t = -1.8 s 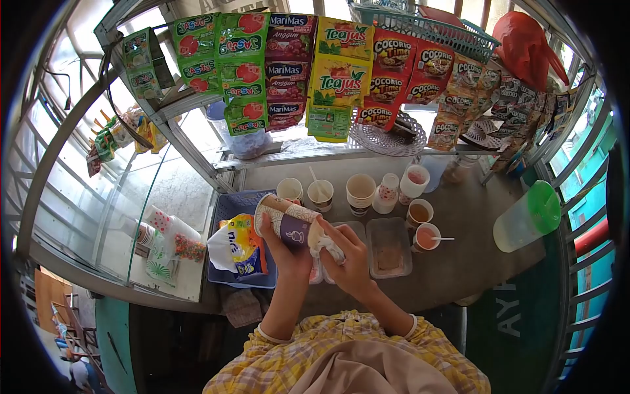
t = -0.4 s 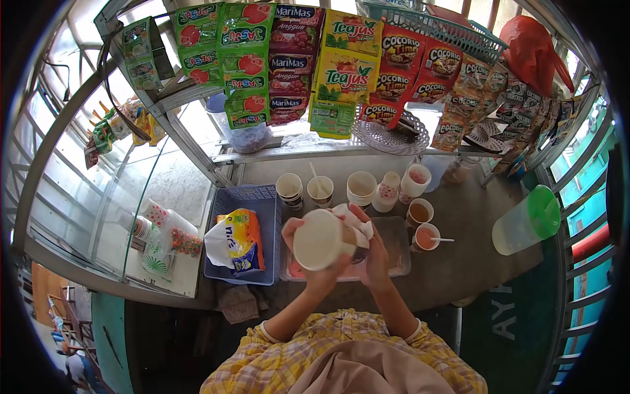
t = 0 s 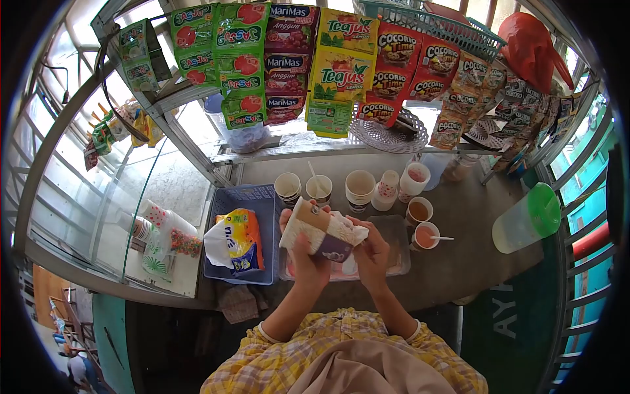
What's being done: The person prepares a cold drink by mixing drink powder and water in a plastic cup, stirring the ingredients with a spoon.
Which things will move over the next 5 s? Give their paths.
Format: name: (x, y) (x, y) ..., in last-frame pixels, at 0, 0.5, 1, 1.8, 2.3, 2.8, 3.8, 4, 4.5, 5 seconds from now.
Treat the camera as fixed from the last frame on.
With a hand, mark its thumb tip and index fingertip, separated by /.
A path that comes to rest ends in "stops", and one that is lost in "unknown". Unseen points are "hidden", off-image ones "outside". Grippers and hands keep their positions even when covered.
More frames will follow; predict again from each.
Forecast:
purple and beige paper coffee cup: (319, 233) (320, 229) (315, 226) (307, 222) (326, 241) (261, 245) (324, 244) (315, 249) (365, 289) (364, 294)
crumpled white tissue: (356, 234) (354, 242) (346, 250) (322, 244) (353, 239) (293, 278) (275, 292) stops
white plastic spoon: (440, 237) (440, 237) (440, 237) (440, 237) (440, 237) (440, 237) (436, 234) (433, 232) (434, 243) (435, 253)
left hand: (296, 233)/(299, 205) (294, 221)/(315, 207) (290, 218)/(313, 207) (291, 216)/(315, 210) (344, 245)/(304, 231) (250, 251)/(243, 233) (303, 237)/(326, 230) (303, 245)/(316, 235) (367, 306)/(361, 273) (356, 316)/(338, 282)
right hand: (351, 240)/(348, 220) (354, 241)/(354, 227) (347, 238)/(348, 230) (335, 250)/(328, 232) (361, 234)/(346, 225) (290, 278)/(291, 260) (443, 235)/(441, 233) (445, 237)/(440, 236) (450, 254)/(445, 251) (456, 260)/(450, 254)

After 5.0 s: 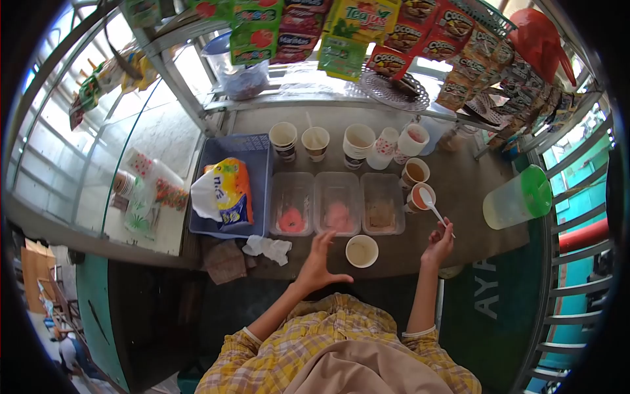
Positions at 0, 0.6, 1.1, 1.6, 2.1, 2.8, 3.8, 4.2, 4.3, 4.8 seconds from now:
crumpled white tissue: (267, 249) (266, 255) (331, 303) (346, 353) (359, 355) (401, 303) (416, 274) (415, 272) (420, 270) (428, 296)
white plastic spoon: (436, 211) (437, 222) (355, 362) outside outside (459, 353) (462, 300) (469, 296) (470, 301) (482, 319)
left hand: (353, 274)/(336, 235) (275, 260)/(276, 247) (309, 306)/(322, 299) (334, 361)/(343, 354) (351, 356)/(355, 353) (397, 303)/(396, 298) (391, 274)/(407, 266) (398, 280)/(407, 269) (412, 288)/(416, 273) (429, 303)/(435, 286)
right hand: (452, 224)/(446, 218) (459, 238)/(451, 229) (381, 317)/(366, 311) (385, 365)/(374, 360) (386, 379)/(376, 374) (440, 319)/(429, 319) (450, 278)/(440, 279) (463, 279)/(453, 279) (463, 282)/(452, 283) (461, 294)/(450, 295)

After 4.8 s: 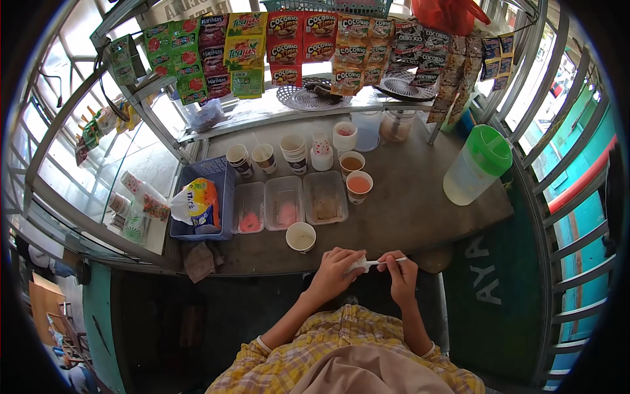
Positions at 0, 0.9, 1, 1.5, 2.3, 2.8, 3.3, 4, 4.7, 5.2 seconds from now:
purple and beige paper coffee cup: (300, 238) (300, 238) (300, 238) (300, 238) (300, 238) (304, 235) (304, 226) (300, 203) stops
crumpled white tissue: (358, 265) (358, 268) (357, 266) (283, 252) (233, 248) stops
white plastic spoon: (378, 262) (380, 264) (381, 263) (434, 236) (377, 241) (354, 219) (339, 203) (343, 201) (341, 202) (337, 190)
left hand: (362, 272)/(364, 254) (354, 266)/(358, 256) (353, 264)/(356, 254) (274, 250)/(276, 242) (287, 254)/(262, 238) (316, 245)/(294, 224) (316, 233)/(293, 212) (307, 217)/(294, 187) (311, 215)/(288, 193) (308, 215)/(287, 192)
right hand: (389, 256)/(380, 260) (394, 263)/(394, 266) (396, 264)/(395, 267) (468, 246)/(454, 248) (401, 243)/(390, 245) (373, 220)/(364, 221) (354, 202)/(349, 205) (359, 198)/(352, 202) (352, 201)/(348, 202) (357, 192)/(348, 194)

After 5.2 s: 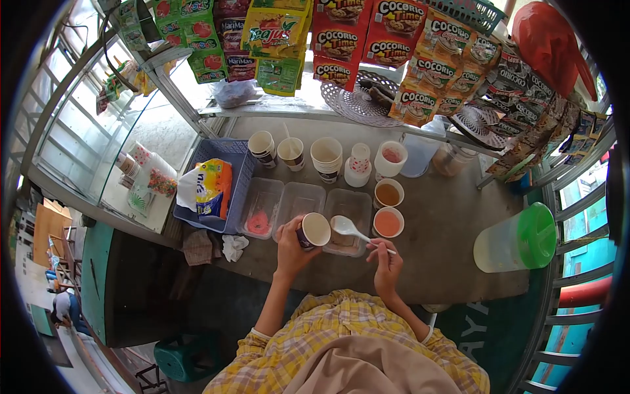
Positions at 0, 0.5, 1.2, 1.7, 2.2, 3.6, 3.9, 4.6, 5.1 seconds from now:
white plastic spoon: (359, 234) (356, 239) (342, 237) (353, 239) (346, 235) (361, 233) (343, 237) (356, 235) (358, 233)
right hand: (381, 245)/(370, 242) (371, 244)/(365, 242) (366, 252)/(359, 247) (369, 243)/(362, 242) (368, 248)/(361, 245) (378, 241)/(371, 238) (363, 252)/(357, 247) (367, 247)/(364, 242) (376, 246)/(369, 239)

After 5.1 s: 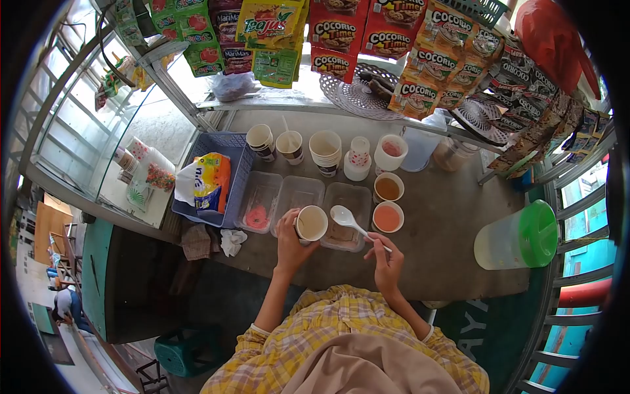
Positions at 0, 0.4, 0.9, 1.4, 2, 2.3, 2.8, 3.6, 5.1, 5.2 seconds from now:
purple and beige paper coffee cup: (310, 225) (315, 227) (303, 214) (326, 228) (443, 276) (425, 273) (425, 269) (434, 250) (460, 256) (458, 256)
white plastic spoon: (357, 228) (331, 233) (363, 233) (358, 243) (353, 238) stops
left hand: (317, 238)/(298, 212) (324, 239)/(302, 216) (319, 225)/(293, 200) (342, 236)/(318, 207) (447, 287)/(440, 258) (434, 284)/(420, 256) (432, 283)/(419, 251) (440, 266)/(427, 232) (460, 276)/(460, 237) (458, 276)/(457, 238)
right hand: (375, 242)/(368, 234) (349, 256)/(345, 245) (375, 247)/(370, 242) (369, 266)/(374, 247) (514, 277)/(512, 269) (523, 269)/(524, 261) (543, 263)/(546, 253) (547, 250)/(553, 243) (547, 226)/(533, 209) (546, 227)/(532, 210)

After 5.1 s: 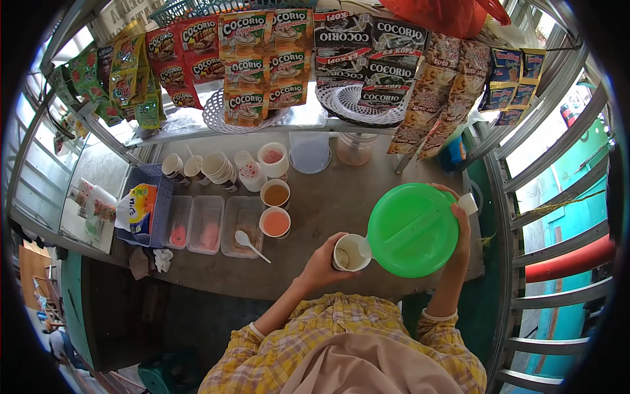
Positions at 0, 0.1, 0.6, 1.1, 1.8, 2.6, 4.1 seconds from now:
purple and beige paper coffee cup: (350, 253) (349, 254) (344, 257) (343, 257) (344, 257) (346, 257) (272, 242)
plastic pitcher with green lid: (414, 230) (413, 231) (406, 232) (401, 234) (400, 234) hidden (442, 218)
right hand: (455, 205)/(435, 188) (453, 206)/(434, 189) (444, 207)/(426, 189) (436, 208)/(420, 190) (436, 209)/(419, 190) unknown

